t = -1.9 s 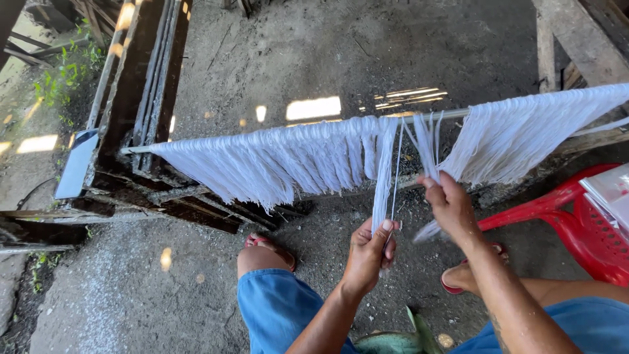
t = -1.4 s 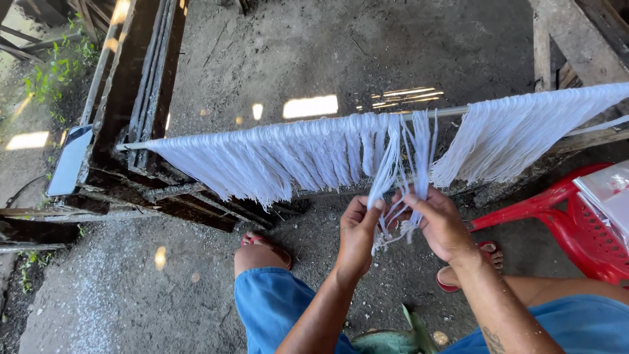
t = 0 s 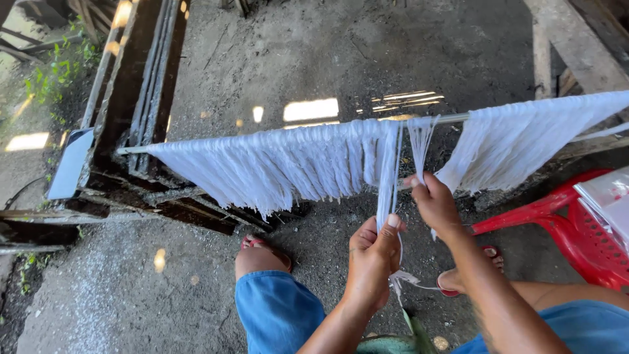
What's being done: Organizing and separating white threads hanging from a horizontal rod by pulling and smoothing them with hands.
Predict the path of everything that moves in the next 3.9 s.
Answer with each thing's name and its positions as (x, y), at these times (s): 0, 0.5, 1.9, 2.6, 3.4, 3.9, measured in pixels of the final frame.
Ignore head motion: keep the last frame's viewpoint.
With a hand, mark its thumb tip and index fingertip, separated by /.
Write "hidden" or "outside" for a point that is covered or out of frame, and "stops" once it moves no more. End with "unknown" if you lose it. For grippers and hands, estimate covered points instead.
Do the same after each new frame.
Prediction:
left hand: (394, 218)/(402, 231) (381, 224)/(383, 230) (388, 218)/(385, 240) (384, 225)/(383, 233) (384, 212)/(386, 217) (400, 232)/(396, 231)
right hand: (416, 182)/(406, 184) (413, 215)/(411, 217) (407, 185)/(410, 191) (397, 211)/(395, 216) (399, 211)/(403, 214) (408, 219)/(408, 220)

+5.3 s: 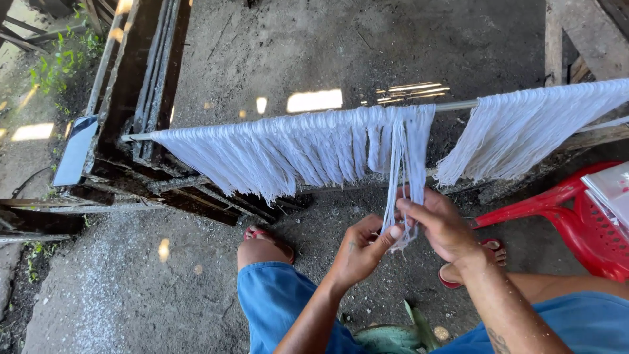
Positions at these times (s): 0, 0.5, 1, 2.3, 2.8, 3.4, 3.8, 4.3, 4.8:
bunch of white threads: (410, 165) (407, 165) (404, 163) (407, 168) (415, 166) (415, 163) (412, 156) (422, 159) (423, 163)
left hand: (402, 229)/(397, 233) (381, 207)/(382, 210) (372, 201)/(374, 203) (365, 216)/(364, 214) (394, 214)/(397, 213) (397, 196)/(394, 209) (410, 181)/(407, 190) (389, 226)/(399, 231) (385, 204)/(386, 205)
right hand: (403, 203)/(395, 202) (405, 204)/(403, 203) (400, 212)/(400, 207) (425, 207)/(423, 204) (427, 206)/(421, 206) (412, 213)/(416, 217) (404, 178)/(405, 182) (420, 199)/(413, 207) (410, 195)/(406, 193)

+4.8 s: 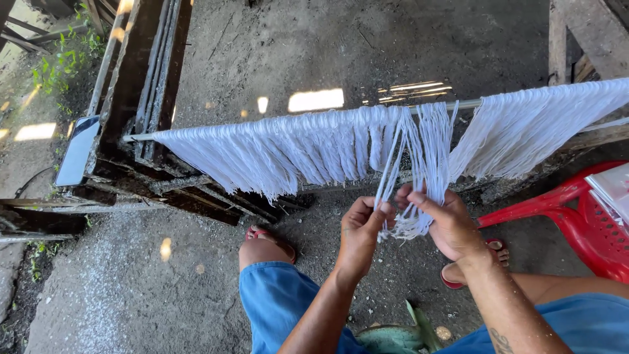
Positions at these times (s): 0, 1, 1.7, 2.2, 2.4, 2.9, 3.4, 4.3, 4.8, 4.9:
bunch of white threads: (425, 162) (423, 160) (420, 165) (433, 165) (431, 155) (421, 166) (419, 169) (434, 161) (439, 157) (436, 150)
left hand: (387, 204)/(388, 204) (385, 211)/(384, 212) (399, 215)/(402, 212) (356, 203)/(366, 199) (363, 210)/(373, 209) (379, 214)/(380, 214) (395, 206)/(396, 204) (379, 177)/(377, 180) (385, 223)/(399, 238) (386, 243)/(400, 256)
right hand: (412, 195)/(407, 192) (412, 196)/(407, 192) (400, 200)/(393, 197) (434, 200)/(426, 206) (433, 186)/(426, 185) (401, 209)/(400, 212) (405, 209)/(404, 213) (419, 175)/(418, 179) (428, 190)/(419, 197) (431, 179)/(422, 186)

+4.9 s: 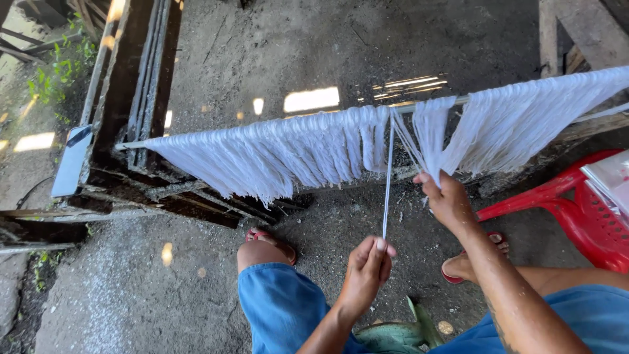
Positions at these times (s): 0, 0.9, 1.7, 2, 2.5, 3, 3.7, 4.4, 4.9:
bunch of white threads: (429, 148) (373, 127) hidden hidden hidden hidden hidden hidden hidden
bunch of white threads: hidden hidden (413, 165) (409, 168) (405, 163) (399, 158) (410, 158) (411, 170) (400, 167)
left hand: (381, 243)/(395, 254) (364, 127)/(363, 105) (399, 184)/(406, 181) (395, 181)/(406, 186) (411, 176)/(400, 171) (400, 174)/(390, 174) (404, 196)/(420, 209) (413, 204)/(411, 199) (385, 204)/(390, 201)
right hand: (425, 176)/(417, 184) (374, 129)/(375, 112) (413, 214)/(406, 229) (414, 227)/(401, 227) (409, 155)/(407, 153) (400, 189)/(395, 193) (411, 161)/(413, 169) (421, 200)/(414, 188) (431, 221)/(429, 222)

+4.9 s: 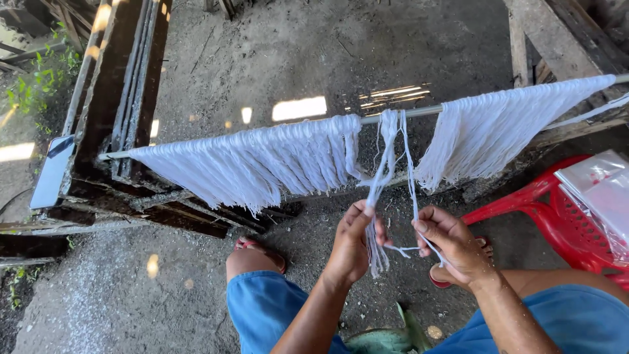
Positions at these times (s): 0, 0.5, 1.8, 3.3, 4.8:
left hand: (371, 209)/(376, 206) (391, 226)/(391, 231) (388, 217)/(391, 221) (384, 209)/(389, 210) (397, 221)/(397, 225)
right hand: (416, 224)/(414, 225) (419, 219)/(420, 226) (386, 206)/(386, 205) (400, 217)/(399, 216) (383, 195)/(382, 195)

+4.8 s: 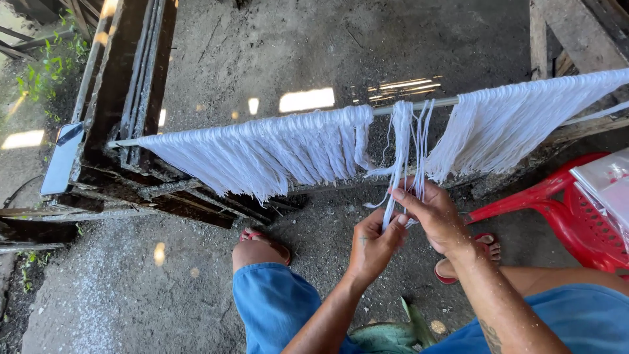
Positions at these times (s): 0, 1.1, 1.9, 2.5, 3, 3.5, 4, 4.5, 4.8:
left hand: (406, 216)/(406, 220) (397, 206)/(395, 198) (400, 194)/(400, 197) (393, 212)/(404, 217) (399, 148)/(395, 130) (409, 200)/(407, 203) (409, 211)/(408, 209) (392, 210)/(395, 212) (395, 213)/(396, 219)
right hand: (392, 190)/(391, 189) (411, 208)/(409, 207) (402, 185)/(402, 183) (405, 175)/(399, 179) (411, 194)/(410, 192) (410, 212)/(412, 211) (407, 222)/(408, 219) (419, 222)/(420, 218) (408, 216)/(411, 216)

